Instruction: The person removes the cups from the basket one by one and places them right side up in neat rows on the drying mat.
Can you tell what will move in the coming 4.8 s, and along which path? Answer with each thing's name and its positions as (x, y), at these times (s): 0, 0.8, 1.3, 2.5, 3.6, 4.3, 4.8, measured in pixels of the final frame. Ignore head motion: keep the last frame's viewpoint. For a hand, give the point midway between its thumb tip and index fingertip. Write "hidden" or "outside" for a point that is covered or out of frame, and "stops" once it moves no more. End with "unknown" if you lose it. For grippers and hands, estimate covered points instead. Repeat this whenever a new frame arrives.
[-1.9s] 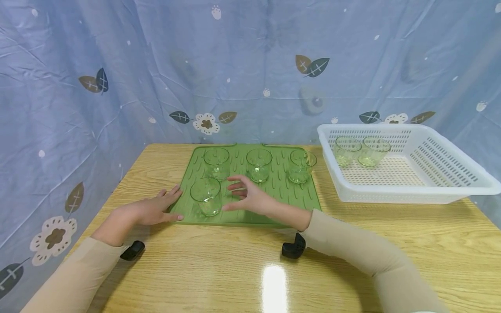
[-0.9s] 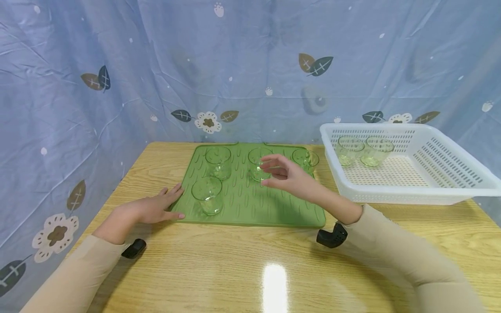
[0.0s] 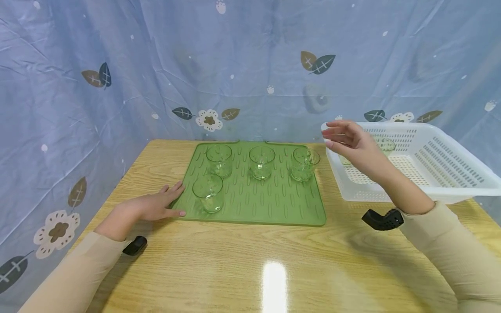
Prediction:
green glass cup: (384, 146) (384, 146) (384, 146) (377, 151) (384, 142) (396, 138) (391, 135)
right hand: (327, 135) (376, 95) (383, 114) (383, 144) (394, 135) (407, 127) (401, 124)

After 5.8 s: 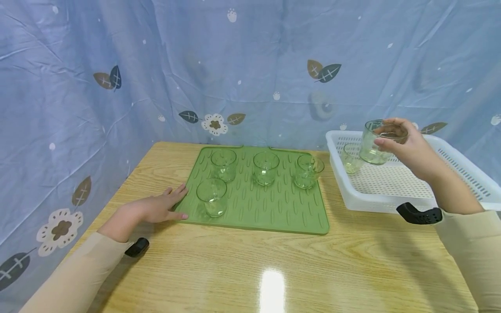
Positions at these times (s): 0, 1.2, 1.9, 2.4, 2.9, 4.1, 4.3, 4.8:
green glass cup: (379, 142) (333, 154) (300, 174) (283, 182) (271, 189) (265, 200) stops
right hand: (383, 130) (328, 147) (292, 169) (277, 178) (265, 183) (260, 195) stops

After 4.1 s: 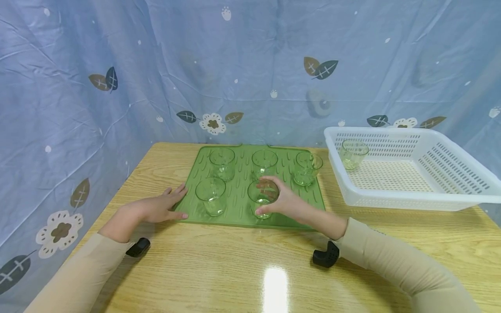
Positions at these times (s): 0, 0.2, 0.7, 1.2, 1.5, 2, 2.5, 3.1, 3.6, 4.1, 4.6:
right hand: (258, 194) (258, 194) (262, 193) (273, 191) (280, 190) (304, 163) (335, 123) (355, 102) (363, 112) (356, 135) (357, 147)

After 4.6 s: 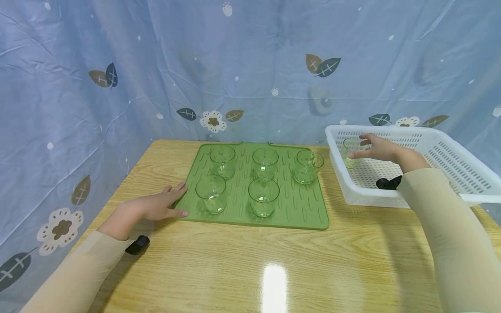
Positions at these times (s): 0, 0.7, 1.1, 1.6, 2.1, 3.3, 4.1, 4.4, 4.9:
green glass cup: (355, 153) (355, 154) (355, 154) (355, 149) (362, 142) (372, 137) (358, 143) (350, 149) (334, 158)
right hand: (358, 146) (358, 149) (358, 150) (360, 143) (368, 134) (371, 124) (354, 130) (342, 137) (325, 151)

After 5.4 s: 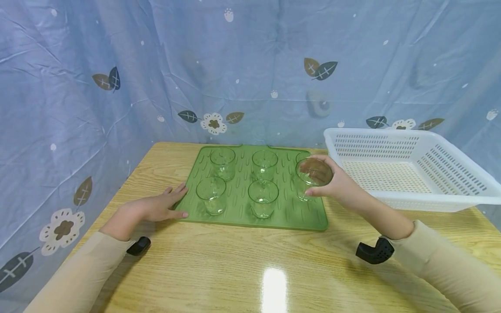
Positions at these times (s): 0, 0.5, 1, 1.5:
green glass cup: (312, 178) (309, 195) stops
right hand: (305, 177) (305, 193) stops

